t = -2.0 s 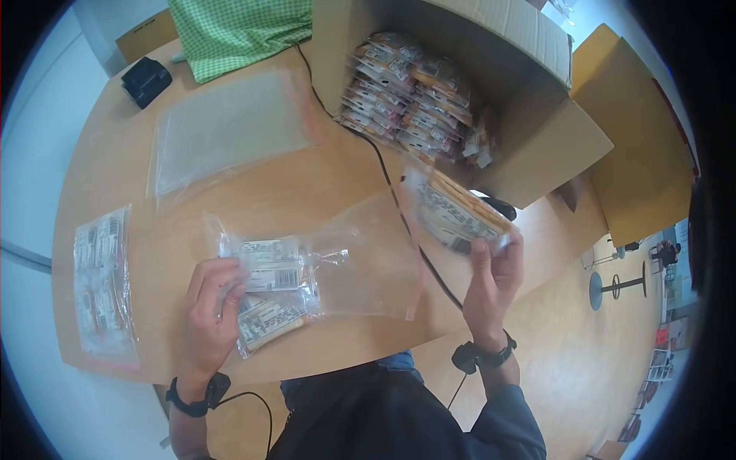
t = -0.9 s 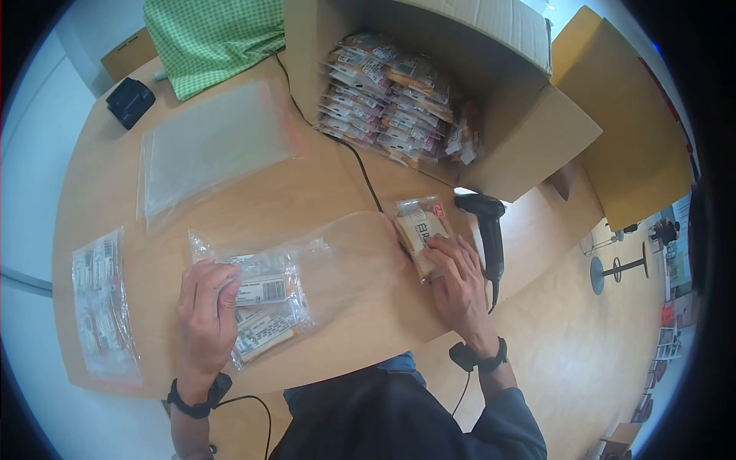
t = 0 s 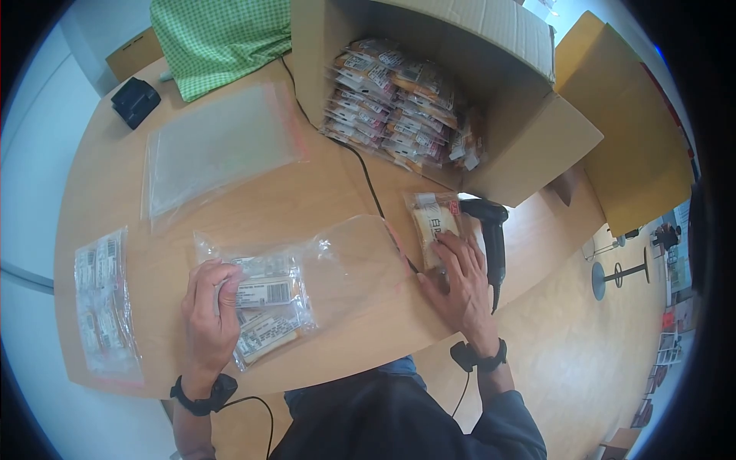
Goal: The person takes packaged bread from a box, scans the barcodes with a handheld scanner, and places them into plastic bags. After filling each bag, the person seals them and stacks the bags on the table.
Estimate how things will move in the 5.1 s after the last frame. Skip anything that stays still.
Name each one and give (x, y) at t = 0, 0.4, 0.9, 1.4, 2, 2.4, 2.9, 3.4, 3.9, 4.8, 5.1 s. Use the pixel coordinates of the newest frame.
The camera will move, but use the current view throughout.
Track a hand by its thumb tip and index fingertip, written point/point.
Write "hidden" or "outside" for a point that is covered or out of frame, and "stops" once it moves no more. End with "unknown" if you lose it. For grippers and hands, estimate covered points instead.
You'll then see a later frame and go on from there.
clear plastic bag with red seal strip: (304, 284) (300, 296) (311, 312) (314, 287) (320, 288) (321, 292) (331, 298) (312, 302) (313, 303) (302, 305) (306, 307)
wrapped bread slice: (261, 282) (264, 285) (259, 296) (258, 294) (260, 294) (281, 336) (290, 330) (274, 342) (270, 344) (265, 342) (257, 350)
left hand: (233, 280)/(233, 273) (259, 285)/(258, 281) (251, 297)/(251, 289) (244, 278)/(222, 246) (273, 362)/(222, 306) (257, 356)/(220, 310) (266, 362)/(218, 303) (200, 272)/(212, 271) (289, 388)/(235, 311) (292, 381)/(224, 309) (293, 383)/(217, 320)
right hand: (420, 279)/(437, 244) (351, 314)/(354, 245) (414, 319)/(411, 314) (364, 328)/(350, 315) (287, 281)/(285, 260) (292, 322)/(287, 293) (300, 338)/(276, 282) (281, 336)/(256, 295) (261, 333)/(254, 314) (325, 332)/(306, 292) (287, 328)/(284, 307)

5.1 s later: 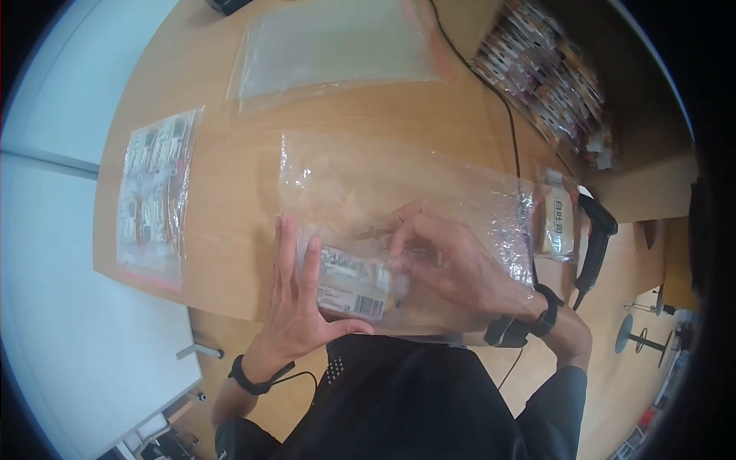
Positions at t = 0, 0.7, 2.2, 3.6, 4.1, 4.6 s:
clear plastic bag with red seal strip: (403, 244) (398, 225) (390, 233) (390, 233) (402, 234) (402, 239)
wrapped bread slice: (351, 284) (370, 198) stops
wrapped bread slice: (558, 221) (558, 221) (488, 213) (553, 251) (569, 271) (460, 269)
left hand: (371, 331)/(314, 235) (382, 316)/(345, 230) (506, 202)/(501, 198) (549, 293)/(539, 252) (472, 289)/(466, 288) (452, 308)/(469, 281)
right hand: (397, 266)/(400, 240) (526, 242)/(540, 216) (604, 256)/(613, 236) (565, 287)/(565, 252) (598, 288)/(607, 261) (500, 264)/(489, 230)

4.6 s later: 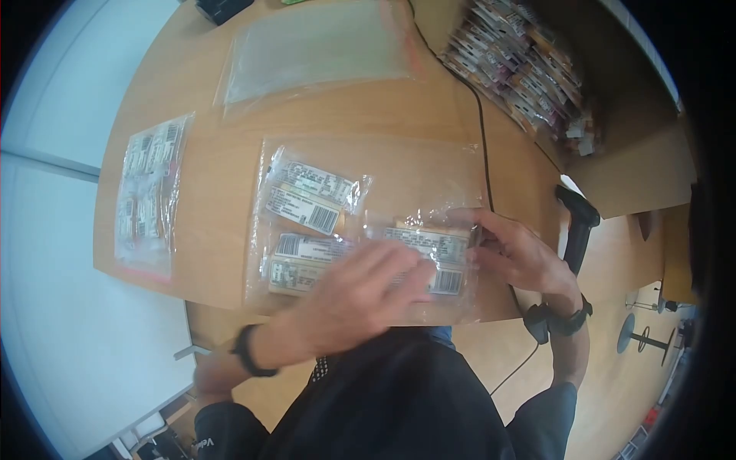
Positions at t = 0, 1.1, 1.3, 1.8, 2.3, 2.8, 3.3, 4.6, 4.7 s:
black handheld barcode scanner: (581, 224) (581, 224) (581, 224) (536, 266) (535, 246) (588, 233) stops
clear plastic bag with red seal strip: (368, 230) (391, 233) (391, 233) (391, 233) (391, 233) (391, 233) (383, 217) (372, 217) (369, 217)
wrapped bread slice: hidden (582, 134) (478, 201) (481, 173) (459, 175) (495, 185) (575, 214) (417, 176) (417, 176)
left hand: (415, 297)/(427, 267) (390, 226)/(388, 162) (464, 217)/(460, 182) (465, 157)/(469, 154) (442, 148)/(450, 152) (471, 185)/(475, 180) (468, 206)/(434, 190) (430, 248)/(412, 194) (379, 278)/(346, 214)
right hand: (469, 253)/(457, 220) (568, 238)/(572, 243) (527, 299)/(552, 291) (526, 298)/(574, 221) (528, 281)/(567, 212) (530, 297)/(570, 236) (599, 234)/(605, 208) (487, 167)/(482, 129) (472, 149)/(468, 110)

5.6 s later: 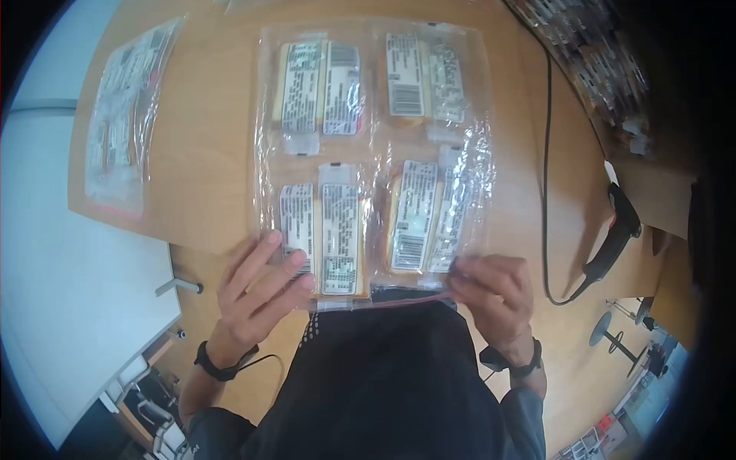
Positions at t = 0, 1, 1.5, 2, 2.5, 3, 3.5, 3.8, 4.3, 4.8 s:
clear plastic bag with red seal strip: (374, 161) (367, 142) (368, 143) (346, 160) (308, 162) (116, 123) (119, 123) stops
clear plastic bag with red seal strip: outside outside outside outside outside outside outside outside outside (378, 14)
wrapped bread slice: (423, 78) (424, 69) (420, 66) (433, 116) (327, 67) (140, 70) stops
wrapped bread slice: (320, 87) (323, 64) (318, 66) (332, 75) (258, 187) (106, 89) (108, 86) stops
wrapped bread slice: (322, 230) (320, 195) (324, 196) (271, 199) (312, 247) (80, 165) (90, 167) (92, 160) stops
wrapped bread slice: (432, 219) (430, 198) (432, 194) (378, 235) (404, 119) (133, 152) (141, 157) (119, 155) stops
left hand: (302, 296)/(311, 277) (273, 250)/(249, 253) (278, 287)/(272, 229) (261, 251)/(284, 251) (209, 253)/(218, 244) (83, 183)/(90, 187) (91, 191)/(101, 195) (115, 201)/(81, 176) (185, 166)/(144, 101) (422, 124)/(428, 81)
right hand: (449, 296)/(453, 286) (467, 264)/(479, 267) (465, 248)/(481, 256) (505, 206)/(523, 172) (463, 100)/(480, 91) (156, 28)/(161, 22) (156, 8)/outside outside outside (453, 250)/(452, 223)

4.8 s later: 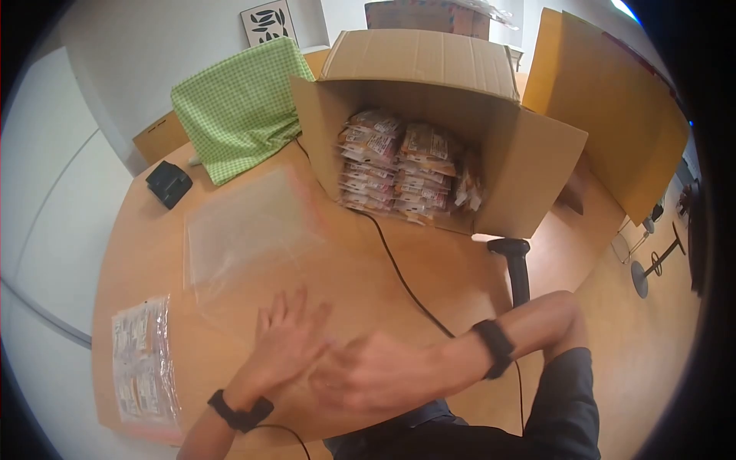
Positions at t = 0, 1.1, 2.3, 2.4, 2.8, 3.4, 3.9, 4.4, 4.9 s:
black handheld barcode scanner: (514, 264) (515, 264) (485, 266) (489, 272) stops
clear plastic bag with red seal strip: (270, 282) (324, 336) (324, 336) (324, 336) (324, 336) (319, 345) (299, 349) (289, 345) (312, 339)
wrapped bread slice: (370, 136) (366, 293) (360, 304) (373, 308) (459, 326) (341, 386) (280, 360) (246, 325) (248, 315)
left hand: (322, 333)/(316, 306) (350, 300)/(357, 280) (340, 298)/(356, 294) (353, 303)/(369, 299) (359, 383)/(350, 368) (336, 375)/(333, 370) (396, 433)/(372, 407) (387, 432)/(372, 410) (386, 431)/(373, 403)
right hand: (344, 389)/(330, 377) (510, 257)/(522, 234) (478, 283)/(500, 227) (430, 350)/(430, 284) (465, 338)/(469, 302) (379, 392)/(353, 375) (336, 392)/(299, 374) (306, 380)/(276, 361) (398, 202)/(391, 160)

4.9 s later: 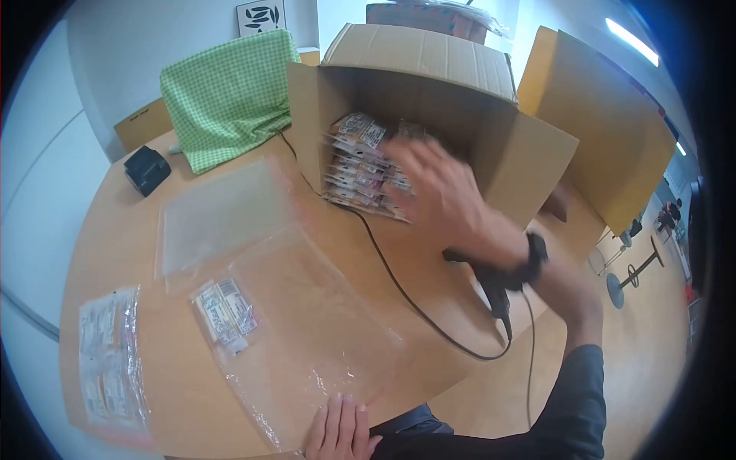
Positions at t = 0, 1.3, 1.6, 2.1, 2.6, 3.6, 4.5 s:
black handheld barcode scanner: (489, 279) (440, 292) (426, 291) (468, 265) stops
wrapped bread slice: hidden (356, 291) (357, 291) (327, 279) (437, 315) (333, 344) (287, 275)
left hand: (376, 437)/(363, 407) (357, 280)/(357, 266) (360, 281)/(362, 266) (311, 266)/(325, 260) (368, 399)/(353, 340) (380, 445)/(357, 413) (364, 445)/(351, 418)
right hand: (394, 192)/(391, 148) (455, 319)/(451, 247) (441, 325)/(433, 252) (465, 284)/(473, 238) (440, 331)/(446, 287) (374, 376)/(350, 348) (316, 374)/(306, 337)

